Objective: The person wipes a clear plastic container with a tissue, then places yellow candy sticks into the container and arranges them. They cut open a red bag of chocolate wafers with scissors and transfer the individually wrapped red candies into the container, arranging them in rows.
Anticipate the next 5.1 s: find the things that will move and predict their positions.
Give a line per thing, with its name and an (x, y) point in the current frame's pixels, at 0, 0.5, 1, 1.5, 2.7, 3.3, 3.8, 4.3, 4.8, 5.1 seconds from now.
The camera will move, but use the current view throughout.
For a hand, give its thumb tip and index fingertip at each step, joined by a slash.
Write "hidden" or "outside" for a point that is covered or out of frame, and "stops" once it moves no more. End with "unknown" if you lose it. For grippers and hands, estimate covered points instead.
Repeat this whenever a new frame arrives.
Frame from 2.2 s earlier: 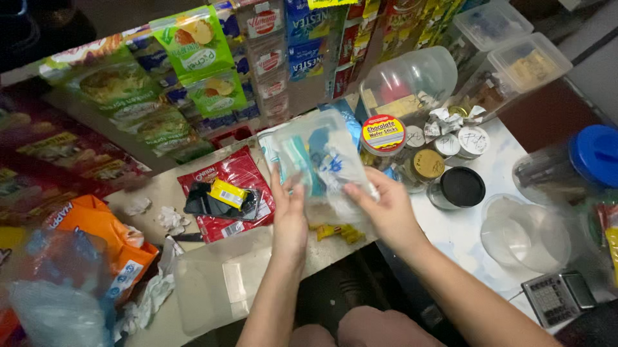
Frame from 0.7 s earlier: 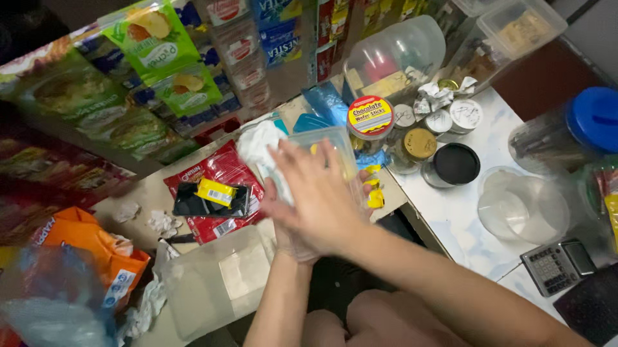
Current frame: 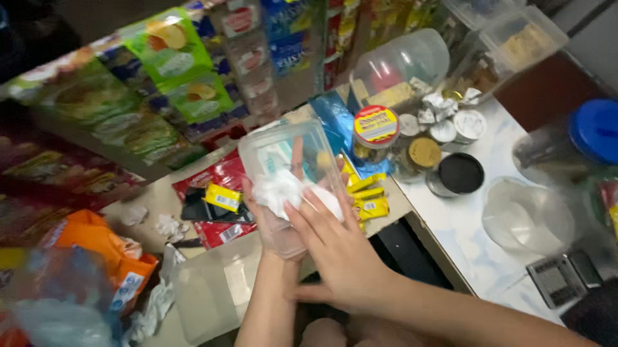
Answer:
clear plastic lid: (293, 185) (304, 186) (287, 179) (282, 177) (305, 161) (327, 173) (299, 167) (312, 171) (313, 156) (310, 184)
white tissue: (290, 195) (284, 139) (310, 167) (317, 191) (309, 213) (296, 153) (385, 152) (377, 118) (258, 158) (294, 113)
left hand: (241, 180)/(301, 141) (268, 169)/(325, 147) (242, 173)/(297, 139) (235, 172)/(293, 143) (255, 177)/(266, 155) (292, 183)/(290, 170) (251, 174)/(260, 154) (272, 173)/(280, 157) (270, 174)/(281, 156) (268, 182)/(280, 163)
right hand: (281, 287)/(281, 196) (278, 195)/(296, 150) (308, 239)/(320, 174) (333, 237)/(332, 209) (347, 225)/(324, 219) (309, 203)/(302, 154) (391, 165)/(397, 157) (377, 147)/(378, 129) (289, 200)/(278, 160) (311, 157)/(305, 124)

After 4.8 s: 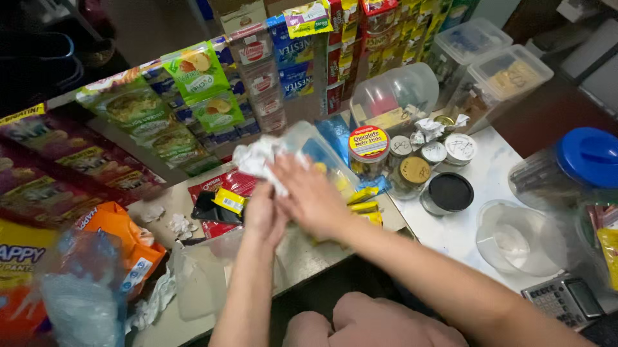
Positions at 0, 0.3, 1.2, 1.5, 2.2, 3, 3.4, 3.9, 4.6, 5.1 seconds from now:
clear plastic lid: (311, 164) (306, 187) (287, 180) (297, 194) (288, 173) (279, 176) (257, 178) (253, 181) (292, 193) (272, 184)
white tissue: (261, 159) (295, 124) (285, 229) (278, 199) (270, 212) (254, 231) (279, 227) (294, 209) (282, 167) (296, 184)
left hand: (272, 177)/(283, 163) (269, 182)/(281, 168) (245, 169)/(285, 160) (242, 175)/(283, 156) (245, 168)/(285, 147) (245, 169)/(282, 150) (214, 174)/(238, 147) (210, 174)/(239, 146) (261, 168)/(291, 155) (242, 172)/(269, 150)
right hand: (285, 197)/(278, 162) (307, 163)/(303, 135) (292, 219)/(287, 211) (285, 189)/(278, 174) (283, 213)/(264, 188) (273, 233)/(252, 206) (298, 236)/(273, 205) (309, 210)/(289, 189) (287, 174)/(277, 151) (302, 192)/(295, 170)

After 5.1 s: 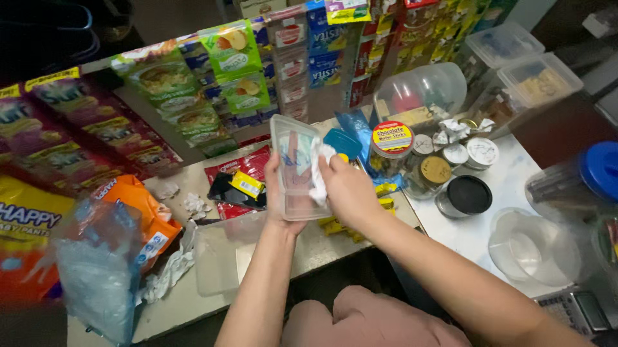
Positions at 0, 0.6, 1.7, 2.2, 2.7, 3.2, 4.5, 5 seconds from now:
clear plastic lid: (299, 169) (285, 173) (296, 184) (293, 172) (281, 167) (298, 159) (277, 178) (260, 189)
white tissue: (321, 172) (303, 157) (279, 176) (282, 187) (278, 209) (248, 187) (249, 168) (243, 124)
left hand: (271, 154)/(298, 135) (246, 153)/(285, 143) (264, 150)/(309, 152) (261, 148)/(308, 146) (248, 142)/(277, 127) (252, 146)/(283, 131) (245, 143)/(285, 145) (225, 157)/(265, 156)
right hand: (326, 180)/(321, 158) (327, 168)/(305, 150) (299, 184)/(279, 166) (297, 205)/(283, 188) (310, 226)/(293, 218) (274, 214)/(261, 198) (289, 188)/(273, 170) (274, 157)/(254, 136)

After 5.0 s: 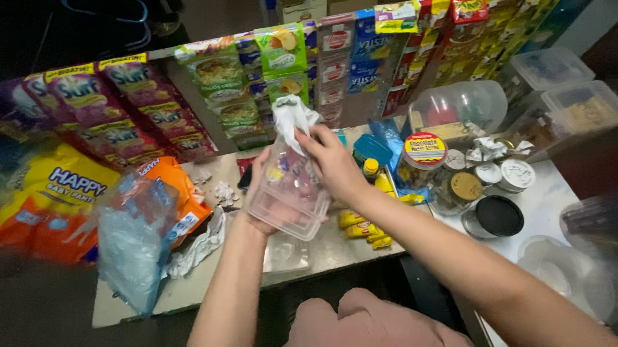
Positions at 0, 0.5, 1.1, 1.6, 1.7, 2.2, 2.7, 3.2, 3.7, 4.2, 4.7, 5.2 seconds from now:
clear plastic lid: (292, 186) (256, 174) (145, 231) (140, 232) (142, 226) (171, 175) (241, 195) (239, 202) (232, 203) (241, 208) stops
white tissue: (293, 120) (257, 127) (174, 157) (204, 216) (221, 225) (221, 225) (221, 225) (221, 225) (221, 225) hidden hidden hidden
single yellow candy packet: (268, 182) (268, 182) (268, 182) (268, 182) (268, 182) (268, 182) (268, 182) (276, 179) (271, 175) (319, 163) (353, 190) (359, 206)
left hand: (263, 151)/(300, 155) (211, 158)/(257, 142) (70, 255)/(100, 207) (84, 241)/(90, 216) (146, 228)/(52, 213) (191, 206)/(130, 152) (231, 198)/(195, 146) (226, 212)/(198, 171) (213, 217)/(188, 180) (300, 191)/(287, 149) (354, 208)/(343, 183) (353, 221)/(349, 198)
right hand: (309, 157)/(294, 134) (280, 157)/(269, 138) (204, 157)/(204, 143) (217, 193)/(224, 179) (224, 187)/(228, 172) (225, 149)/(222, 158) (242, 169)/(237, 173) (273, 176)/(273, 168) (277, 181)/(281, 155) (327, 178)/(327, 152) (392, 206)/(392, 174) (380, 234)/(374, 213)

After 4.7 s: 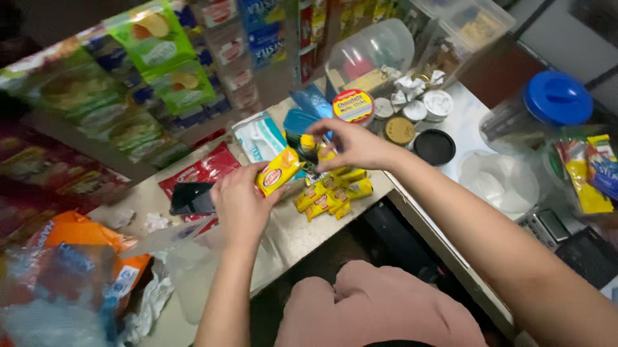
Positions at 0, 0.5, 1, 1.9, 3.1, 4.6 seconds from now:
clear rectangular plastic container: (217, 270) (217, 270) (217, 270) (217, 270) (231, 254) (222, 264)
single yellow candy packet: (278, 172) (293, 182) (292, 176) (222, 233) hidden hidden
small bunch of yellow candy packets: (319, 200) (315, 199) (310, 204) (296, 184) (278, 256) (261, 250)
left hand: (286, 189)/(266, 167) (293, 201)/(280, 179) (301, 190)/(280, 171) (229, 250)/(215, 224) (269, 243)/(249, 218) (238, 262)/(239, 247)
right hand: (324, 172)/(314, 138) (328, 200)/(315, 182) (315, 201)/(313, 195) (303, 195)/(281, 192) (254, 237)/(244, 199) (344, 205)/(317, 182)

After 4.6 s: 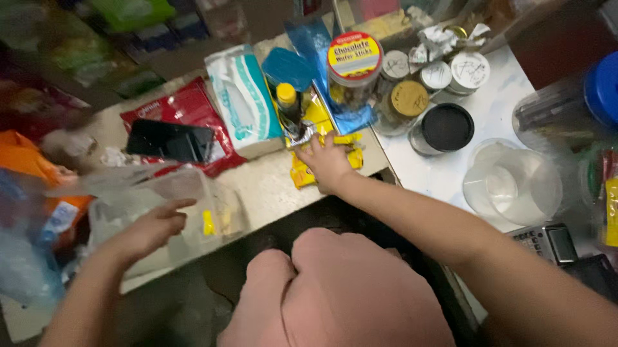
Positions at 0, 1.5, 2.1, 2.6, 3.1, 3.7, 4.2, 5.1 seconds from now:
large bunch of yellow candy packets: (323, 154) (403, 91) (333, 95) (174, 126) (207, 117) (213, 132) (222, 141) (235, 142)
pair of yellow candy packets: (348, 161) (342, 144) (270, 147) (143, 214) (164, 208) (170, 197) (211, 215) (216, 218)
left hand: (185, 222)/(194, 204) (345, 159)/(355, 144) (258, 140)/(275, 135) (114, 231)/(136, 185) (156, 227)/(155, 192) (165, 229)/(168, 193) (207, 215)/(202, 216) (186, 216)/(184, 212)
right hand: (322, 181)/(298, 150) (400, 112)/(390, 81) (343, 113)/(325, 78) (216, 141)/(191, 109) (241, 133)/(224, 101) (250, 147)/(229, 119) (255, 151)/(240, 125) (264, 153)/(249, 127)

